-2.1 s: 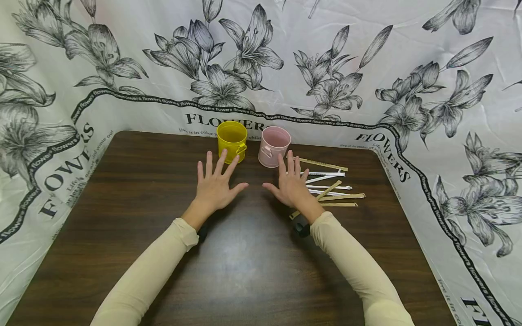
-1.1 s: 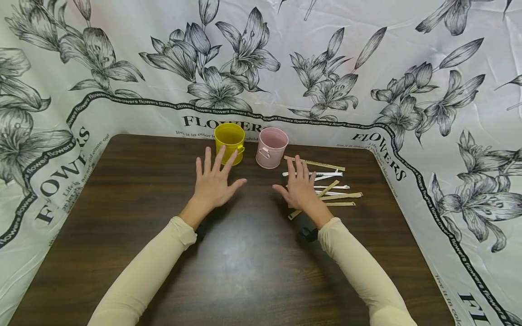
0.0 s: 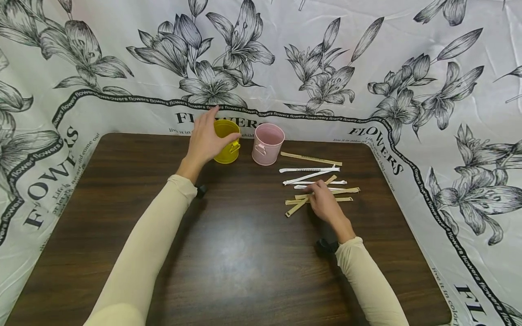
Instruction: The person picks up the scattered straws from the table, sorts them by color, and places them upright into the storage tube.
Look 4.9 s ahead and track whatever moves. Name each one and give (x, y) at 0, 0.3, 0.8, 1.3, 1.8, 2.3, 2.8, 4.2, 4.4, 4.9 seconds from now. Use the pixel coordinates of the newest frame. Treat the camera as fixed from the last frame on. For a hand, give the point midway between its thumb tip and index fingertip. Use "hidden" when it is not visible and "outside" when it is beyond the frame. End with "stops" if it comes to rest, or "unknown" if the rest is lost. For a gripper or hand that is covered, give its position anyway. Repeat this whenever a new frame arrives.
brown paper-wrapped straw: (309, 198) (310, 195) (310, 191) (308, 189) (303, 167) (297, 125) (268, 110) (242, 132) stops
right hand: (302, 194) (301, 198) (297, 202) (295, 194) (295, 167) (291, 123) (264, 106) (272, 153) (282, 167) (300, 190)

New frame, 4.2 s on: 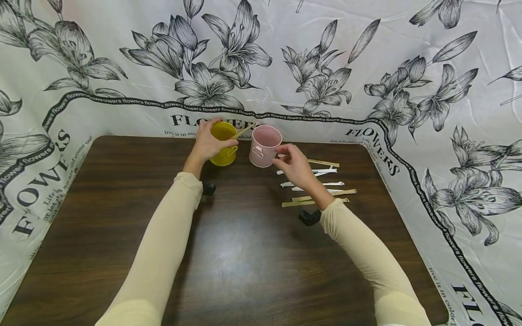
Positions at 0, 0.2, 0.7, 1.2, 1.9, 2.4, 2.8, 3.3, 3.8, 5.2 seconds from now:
brown paper-wrapped straw: (326, 195) (326, 195) (326, 195) (324, 194) (321, 189) (308, 169) (283, 145) (250, 119) (238, 124) (239, 133)
right hand: (269, 155) (280, 169) (298, 192) (299, 198) (296, 187) (295, 162) (294, 137) (262, 108) (245, 111) (291, 196)

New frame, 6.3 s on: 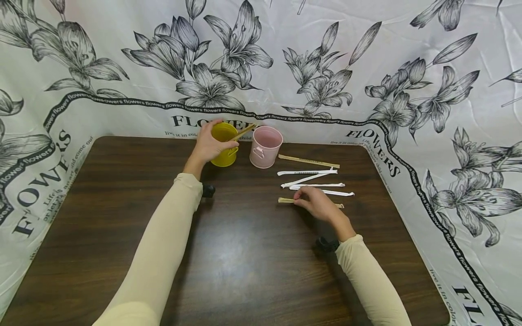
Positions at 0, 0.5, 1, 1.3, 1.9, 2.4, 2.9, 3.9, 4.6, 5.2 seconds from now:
brown paper-wrapped straw: (311, 203) (306, 182) (288, 146) (284, 125) (246, 124) (240, 132) (241, 134) hidden hidden hidden
brown paper-wrapped straw: (309, 161) (309, 161) (309, 161) (309, 161) (309, 161) (309, 161) (309, 161) (309, 161) (309, 162) (306, 171)
right hand: (289, 202) (294, 165) (297, 138) (287, 120) (250, 114) (245, 117) (262, 127) (295, 161) (296, 163) (294, 171)

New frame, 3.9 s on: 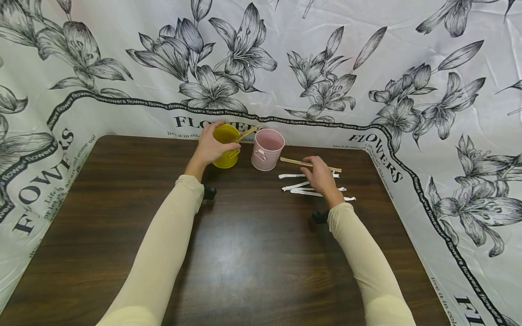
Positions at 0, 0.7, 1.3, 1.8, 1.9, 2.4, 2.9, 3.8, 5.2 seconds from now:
brown paper-wrapped straw: (311, 165) (311, 165) (308, 174) (302, 173) (300, 172) (287, 164) (280, 134) (252, 125) (245, 133)
right hand: (297, 164) (298, 166) (296, 174) (289, 172) (288, 171) (276, 160) (276, 130) (249, 120) (302, 196)

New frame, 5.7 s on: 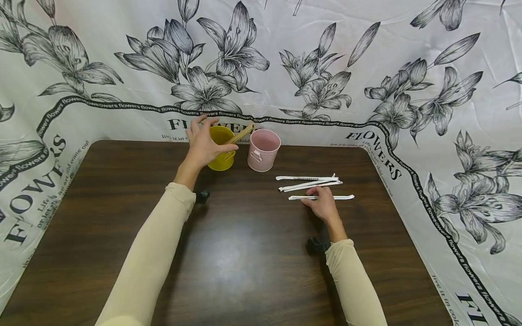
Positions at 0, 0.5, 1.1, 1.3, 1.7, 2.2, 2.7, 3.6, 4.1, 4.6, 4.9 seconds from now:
white paper-wrapped straw: (321, 197) (321, 197) (321, 196) (321, 197) (321, 196) (321, 197) (312, 196) (318, 142) (293, 134) (284, 142) (279, 146)
left hand: (222, 131) (265, 138) (270, 136) (267, 136) stops
right hand: (301, 199) (301, 199) (300, 200) (300, 199) (301, 199) (300, 200) (292, 198) (325, 134) (298, 124) (296, 127) (302, 141)

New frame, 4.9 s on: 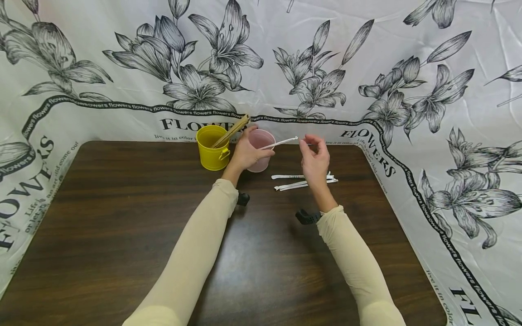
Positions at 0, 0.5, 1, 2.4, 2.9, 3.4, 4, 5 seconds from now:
white paper-wrapped straw: (304, 183) (304, 183) (304, 185) (310, 165) (313, 143) (286, 135) (276, 144) (275, 144)
right hand: (298, 139) (291, 185) (289, 192) (298, 165) (310, 138) (286, 130) (283, 133) (295, 192)

